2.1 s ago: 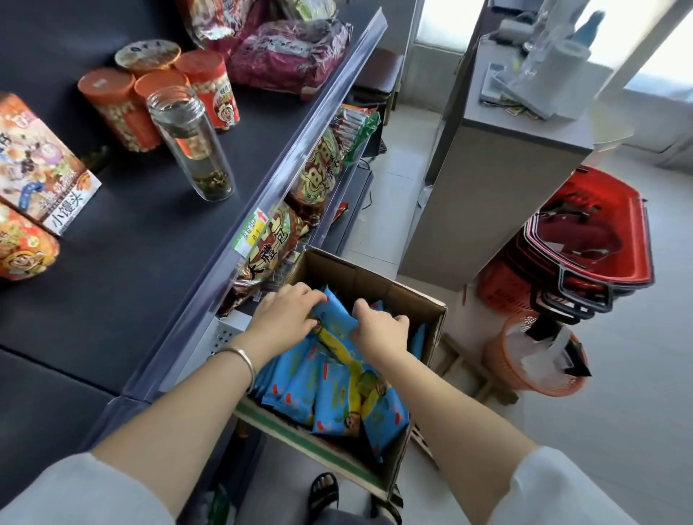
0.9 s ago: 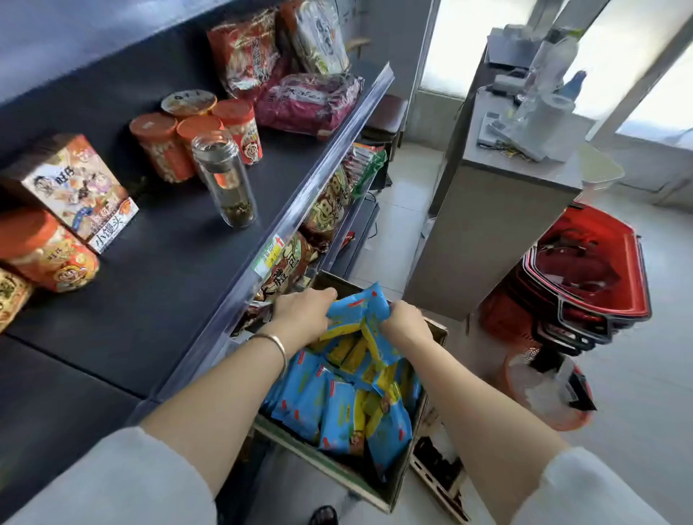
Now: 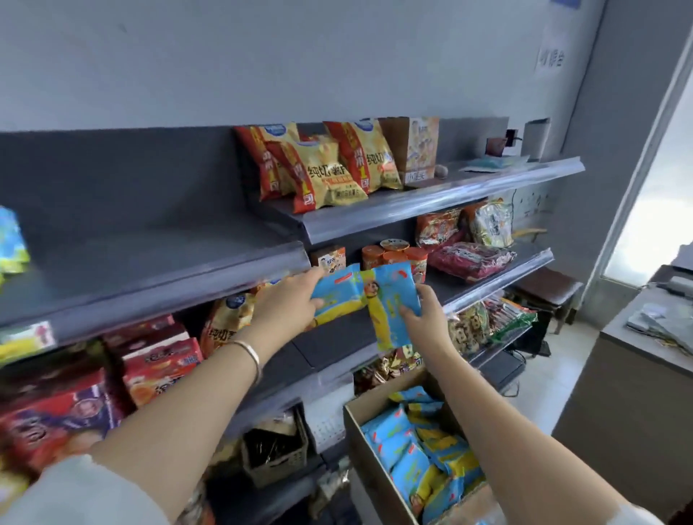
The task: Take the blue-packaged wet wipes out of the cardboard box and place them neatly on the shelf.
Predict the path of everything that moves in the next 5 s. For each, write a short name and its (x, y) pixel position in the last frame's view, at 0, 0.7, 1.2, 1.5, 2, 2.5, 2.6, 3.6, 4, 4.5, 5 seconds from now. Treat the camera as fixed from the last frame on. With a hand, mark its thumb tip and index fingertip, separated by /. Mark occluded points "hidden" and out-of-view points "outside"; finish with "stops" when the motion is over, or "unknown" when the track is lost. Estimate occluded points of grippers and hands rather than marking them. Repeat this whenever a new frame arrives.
blue and yellow wet wipes pack: (336, 294) outside outside outside outside outside outside outside outside outside outside
blue and yellow wet wipes pack: (391, 304) outside outside outside outside outside outside outside outside outside outside
left hand: (324, 293)/(323, 275) outside outside outside outside outside outside outside outside outside outside
right hand: (404, 304)/(407, 289) outside outside outside outside outside outside outside outside outside outside

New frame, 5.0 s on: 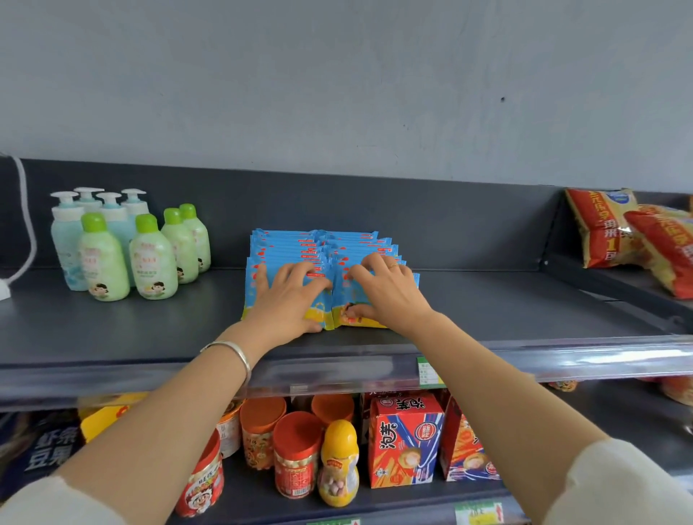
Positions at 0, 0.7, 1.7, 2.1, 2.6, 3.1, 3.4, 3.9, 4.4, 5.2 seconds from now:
blue and yellow wet wipes pack: (287, 299) (287, 299) (335, 343) stops
blue and yellow wet wipes pack: (375, 297) (378, 295) (358, 303) stops
left hand: (323, 321)/(331, 279) (324, 314)/(336, 280) (575, 346)/(579, 327) outside outside outside outside outside outside outside
right hand: (346, 307)/(351, 271) (358, 307)/(360, 268) (611, 359)/(603, 328) outside outside outside outside outside outside outside

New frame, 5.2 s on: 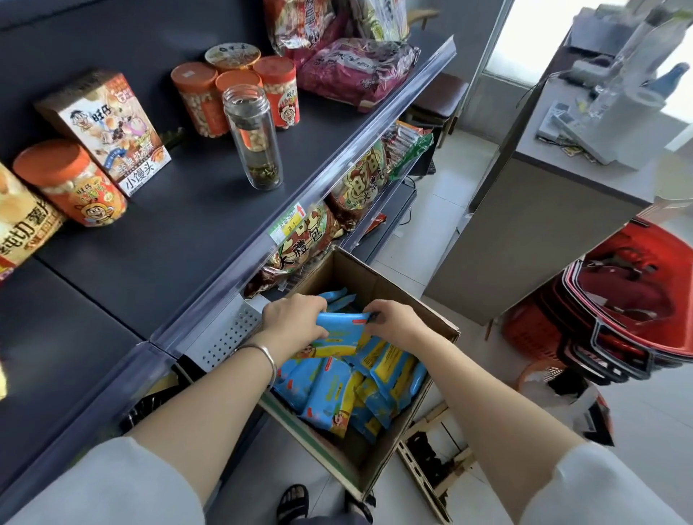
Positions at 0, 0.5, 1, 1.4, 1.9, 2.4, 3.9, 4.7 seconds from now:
blue and yellow wet wipes pack: (336, 334) (322, 341) (289, 291) (199, 262) hidden hidden hidden hidden
blue and yellow wet wipes pack: hidden (374, 353) (365, 320) (327, 263) (77, 255) hidden hidden hidden
left hand: (331, 325)/(318, 316) (324, 331)/(311, 322) (292, 275)/(279, 265) (205, 235)/(190, 225) outside unknown
right hand: (364, 324)/(364, 311) (381, 354)/(386, 339) (379, 306)/(346, 284) (336, 254)/(323, 223) (73, 220)/(67, 179) unknown

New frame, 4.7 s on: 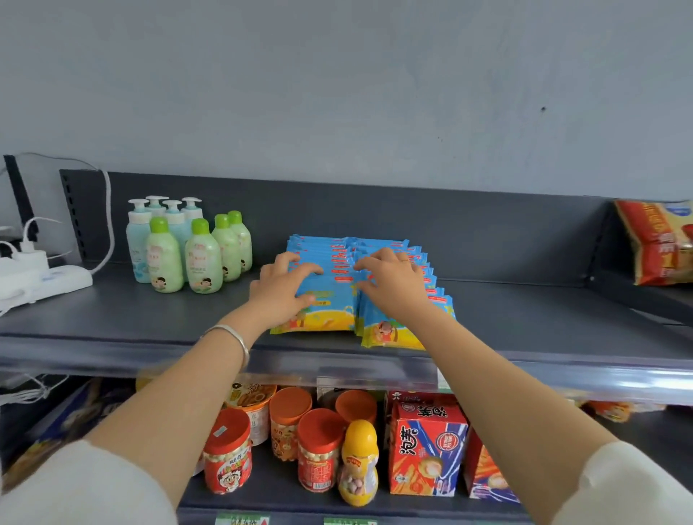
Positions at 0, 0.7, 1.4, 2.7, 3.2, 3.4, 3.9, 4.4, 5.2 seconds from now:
blue and yellow wet wipes pack: (318, 304) (320, 310) (389, 327) hidden hidden hidden hidden hidden hidden
blue and yellow wet wipes pack: (407, 324) (406, 317) (388, 313) stops
left hand: (312, 292)/(318, 268) (339, 291)/(343, 271) (688, 413)/(687, 399) outside outside outside outside outside outside
right hand: (359, 278)/(355, 262) (381, 289)/(379, 269) outside outside outside outside outside outside outside

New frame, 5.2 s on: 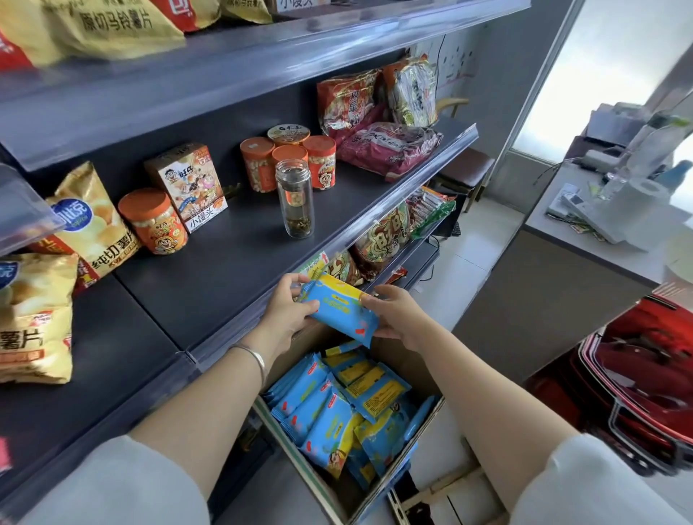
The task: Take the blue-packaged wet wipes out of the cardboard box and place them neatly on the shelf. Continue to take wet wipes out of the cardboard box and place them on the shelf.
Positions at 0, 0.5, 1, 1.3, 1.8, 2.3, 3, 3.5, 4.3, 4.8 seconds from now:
blue and yellow wet wipes pack: (339, 308) (329, 302) (303, 351) (297, 346) (302, 337) (298, 314) (272, 331) (121, 357) outside outside
blue and yellow wet wipes pack: (344, 349) (344, 349) (346, 349) (341, 352) (340, 345) (352, 301) (302, 303) (179, 347) outside outside
left hand: (317, 305)/(311, 282) (322, 296)/(302, 284) (300, 333)/(299, 319) (295, 327)/(296, 314) (295, 317)/(298, 299) (289, 294)/(285, 293) (256, 300)/(262, 296) (66, 367)/(78, 353) unknown
right hand: (360, 298)/(369, 292) (348, 313)/(354, 308) (362, 344)/(365, 351) (343, 337)/(350, 348) (351, 348)/(350, 351) (367, 301)/(365, 307) (303, 333)/(329, 262) (183, 369)/(208, 320) outside outside

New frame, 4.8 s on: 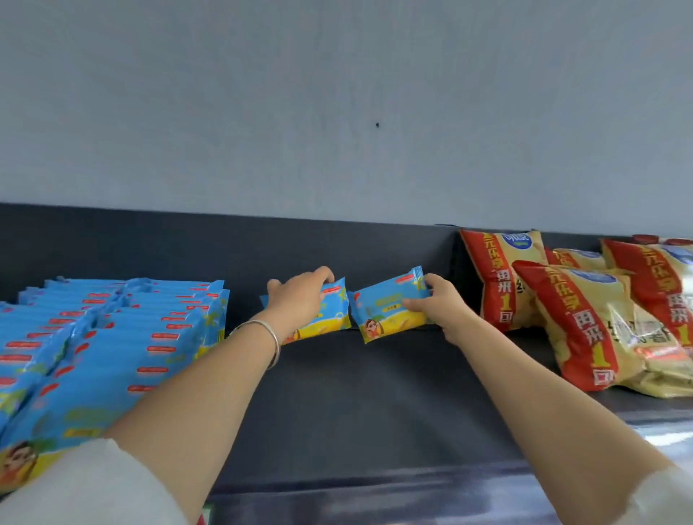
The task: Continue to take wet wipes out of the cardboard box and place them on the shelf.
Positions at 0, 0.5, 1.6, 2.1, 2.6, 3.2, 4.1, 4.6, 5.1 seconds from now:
blue and yellow wet wipes pack: (312, 312) (316, 316) (323, 307) (327, 297) (327, 297) (327, 297) hidden hidden hidden
left hand: (314, 283)/(328, 279) (324, 293)/(343, 283) (335, 310)/(340, 289) (363, 364)/(364, 336) (591, 499)/(590, 458) outside outside outside outside
right hand: (399, 305)/(410, 291) (405, 309)/(417, 293) (408, 307)/(419, 288) (420, 371)/(432, 346) outside/(664, 507) outside outside outside outside

